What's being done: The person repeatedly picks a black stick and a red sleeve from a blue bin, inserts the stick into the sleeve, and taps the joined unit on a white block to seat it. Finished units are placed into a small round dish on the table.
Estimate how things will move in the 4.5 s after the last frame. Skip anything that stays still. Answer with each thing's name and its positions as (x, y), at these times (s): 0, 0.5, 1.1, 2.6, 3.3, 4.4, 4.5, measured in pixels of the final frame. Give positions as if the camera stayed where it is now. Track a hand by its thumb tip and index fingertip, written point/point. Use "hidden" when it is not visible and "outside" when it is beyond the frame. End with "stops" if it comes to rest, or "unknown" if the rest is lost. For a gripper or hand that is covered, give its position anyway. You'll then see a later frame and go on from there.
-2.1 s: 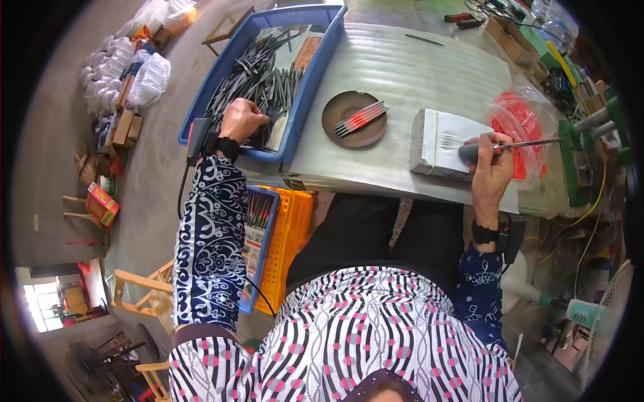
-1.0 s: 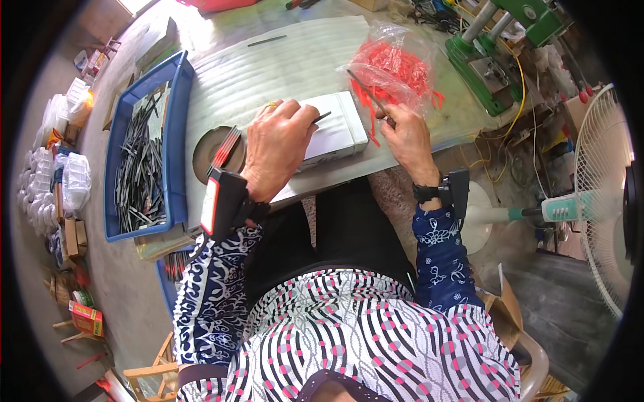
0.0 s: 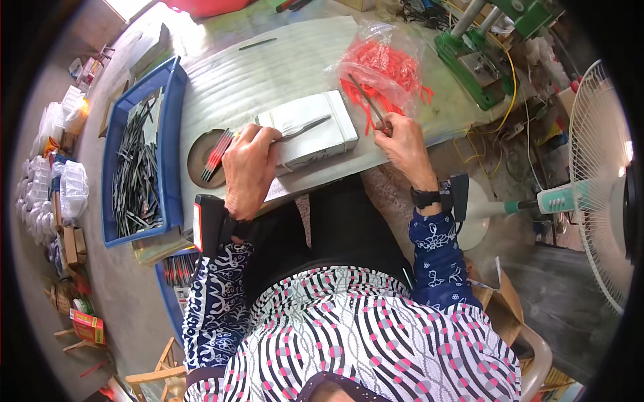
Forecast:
screwdriver with dark handle: (375, 111) (368, 100) (290, 125) (339, 85) (391, 64) (365, 77) (364, 80)
red plastic sleeve: (368, 123) (345, 129) (298, 132) (307, 128) (301, 131) stops
right hand: (375, 131)/(380, 129) (353, 128)/(345, 118) (310, 127)/(309, 126) (310, 107)/(327, 96) (314, 79)/(326, 74) (323, 93)/(334, 91) (326, 93)/(337, 90)

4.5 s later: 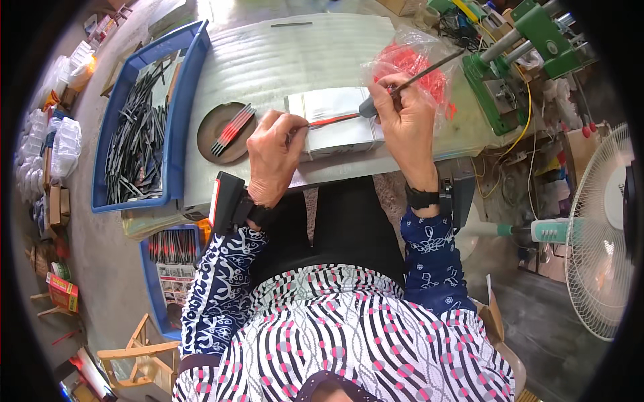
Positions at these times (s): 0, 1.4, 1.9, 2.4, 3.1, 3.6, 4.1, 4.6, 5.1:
screwdriver with dark handle: (404, 84) (375, 90) (363, 84) (384, 86) (392, 98) (398, 99) (401, 101) (405, 104) (396, 103)
thin black stick: (331, 121) (328, 122) (327, 121) (327, 120) (236, 123) stops
red plastic sleeve: (328, 122) (327, 122) (325, 122) (325, 120) (234, 126) stops
left hand: (304, 129)/(303, 124) (304, 128)/(303, 122) (304, 128)/(303, 122) (299, 126)/(297, 122) (218, 143)/(218, 141) (161, 151)/(160, 148) (149, 149)/(149, 148) (150, 141)/(146, 139) (126, 148)/(127, 140)
right hand: (366, 88)/(375, 88) (334, 97)/(346, 95) (334, 96)/(346, 94) (350, 92)/(358, 92) (358, 101)/(365, 102) (365, 100)/(369, 101) (369, 102)/(373, 102) (371, 103)/(374, 103) (365, 103)/(367, 101)

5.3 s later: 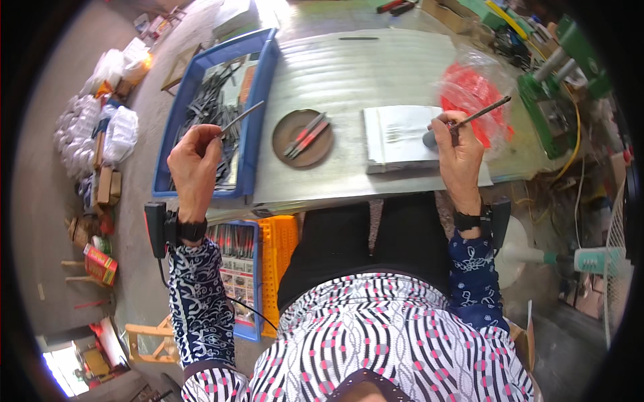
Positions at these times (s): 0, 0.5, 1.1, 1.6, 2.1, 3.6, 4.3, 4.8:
screwdriver with dark handle: (461, 124) (493, 127) (446, 130) (459, 131) (442, 128) (398, 118) (427, 111) (441, 104)
thin black stick: (238, 120) (362, 132) (393, 135) (391, 135) (396, 134) (394, 136) (397, 136) (399, 136)
red plastic sleeve: hidden hidden (451, 147) (452, 142) (428, 136) (393, 136) stops
left hand: (216, 138)/(218, 130) (331, 138)/(339, 135) (370, 144)/(373, 136) (363, 143)/(366, 134) (369, 140)/(372, 133) (372, 139)/(374, 134) (373, 135)/(374, 129) (372, 143)/(374, 137)
right hand: (433, 119)/(440, 118) (483, 137)/(483, 130) (456, 146)/(452, 134) (460, 144)/(461, 137) (438, 141)/(438, 130) (403, 128)/(405, 118) (398, 110)/(410, 107) (411, 105)/(423, 101)

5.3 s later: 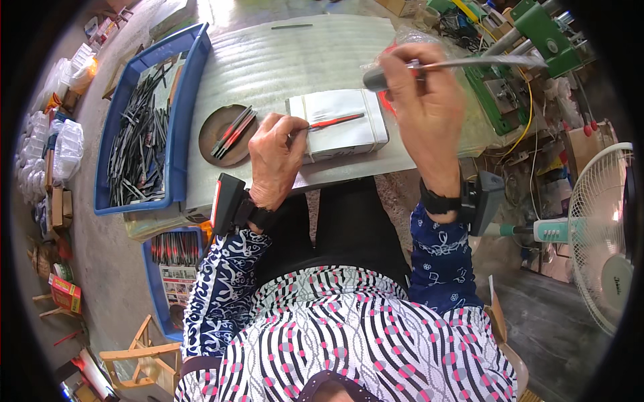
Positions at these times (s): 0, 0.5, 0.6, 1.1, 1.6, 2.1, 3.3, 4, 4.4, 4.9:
screwdriver with dark handle: (438, 65) (399, 89) (385, 88) (332, 87) (331, 90) (379, 103) (390, 106) (415, 105) (401, 102) (385, 100)
thin black stick: (331, 122) (331, 122) (330, 122) (318, 126) (316, 128) (259, 118) (233, 129) hidden hidden hidden
red plastic sleeve: (327, 123) (327, 123) (326, 123) (302, 122) (278, 121) (255, 121) (232, 131) hidden hidden hidden
left hand: (302, 130)/(303, 124) (302, 131)/(303, 124) (302, 131)/(303, 125) (305, 129)/(304, 124) (303, 131)/(303, 124) (235, 136)/(235, 133) (155, 151)/(153, 151) (149, 155)/(145, 150) (146, 162)/(145, 157) (144, 143)/(147, 135)
right hand: (376, 69)/(388, 68) (363, 93)/(374, 90) (351, 89)/(364, 86) (303, 94)/(321, 88) (309, 100)/(325, 97) (343, 107)/(352, 110) (355, 106)/(361, 110) (379, 105)/(387, 109) (405, 119)/(407, 116) (390, 111)/(395, 112)

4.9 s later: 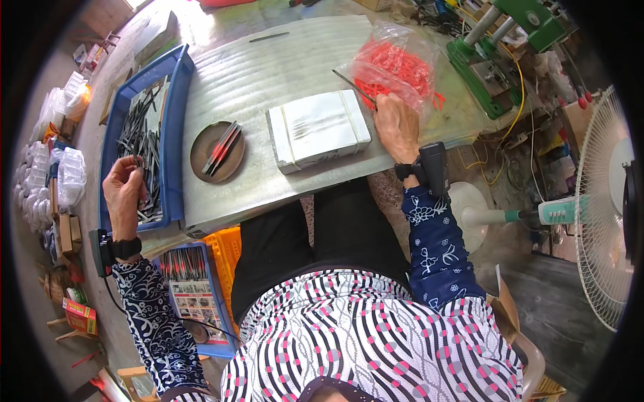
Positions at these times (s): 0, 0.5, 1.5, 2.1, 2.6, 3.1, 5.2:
screwdriver with dark handle: (369, 97) (378, 103) (322, 120) (301, 128) (298, 125) (351, 95) (364, 70)
thin black stick: (137, 163) (259, 127) (311, 131) (307, 134) (306, 133) (317, 130) (317, 132)
red plastic sleeve: hidden (384, 111) (325, 128) (305, 134) (305, 133) (317, 130) (315, 132)
left hand: (140, 168)/(142, 160) (250, 127)/(249, 121) (287, 139)/(291, 131) (292, 140)/(288, 133) stops
right hand: (376, 109)/(381, 109) (387, 119)/(385, 107) (334, 128)/(333, 123) (321, 129)/(318, 128) (319, 128)/(317, 128) (323, 110)/(343, 103) (299, 102)/(312, 88)

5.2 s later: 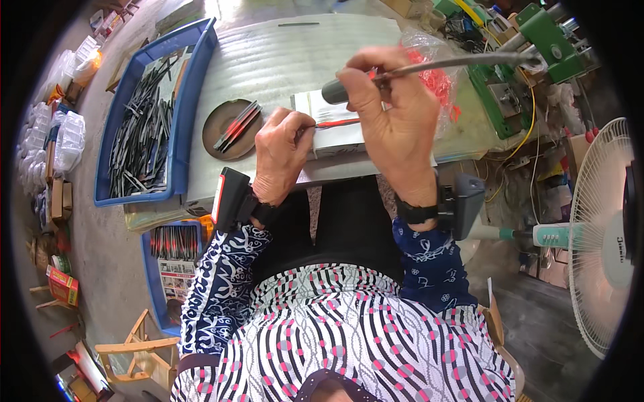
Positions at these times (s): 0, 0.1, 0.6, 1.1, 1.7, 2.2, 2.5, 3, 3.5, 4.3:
screwdriver with dark handle: (402, 71) (338, 90) (328, 89) (389, 108) (393, 107) (395, 107) (393, 108) (439, 104) (406, 117) (425, 101)
thin black stick: (338, 124) (322, 126) (324, 122) (327, 118) (242, 122) (240, 123) (240, 123) hidden hidden hidden
red plastic sleeve: (336, 124) (335, 123) (329, 121) (324, 119) (239, 126) (237, 126) (237, 126) hidden hidden hidden
thin black stick: hidden hidden hidden hidden hidden hidden hidden (149, 108) (279, 103) (332, 118)
left hand: (311, 128)/(310, 124) (312, 127)/(311, 124) (310, 125)/(310, 120) (299, 126)/(299, 121) (223, 141)/(222, 138) (158, 137)/(158, 134) (166, 138)/(161, 129) (152, 115)/(149, 106) (262, 93)/(264, 88) (306, 124)/(313, 115)
right hand: (335, 90)/(349, 80) (308, 95)/(325, 86) (299, 101)/(316, 89) (353, 110)/(360, 113) (361, 106)/(364, 112) (366, 106)/(369, 110) (363, 107)/(367, 110) (422, 109)/(425, 110) (420, 130)/(417, 128) (409, 110)/(415, 97)

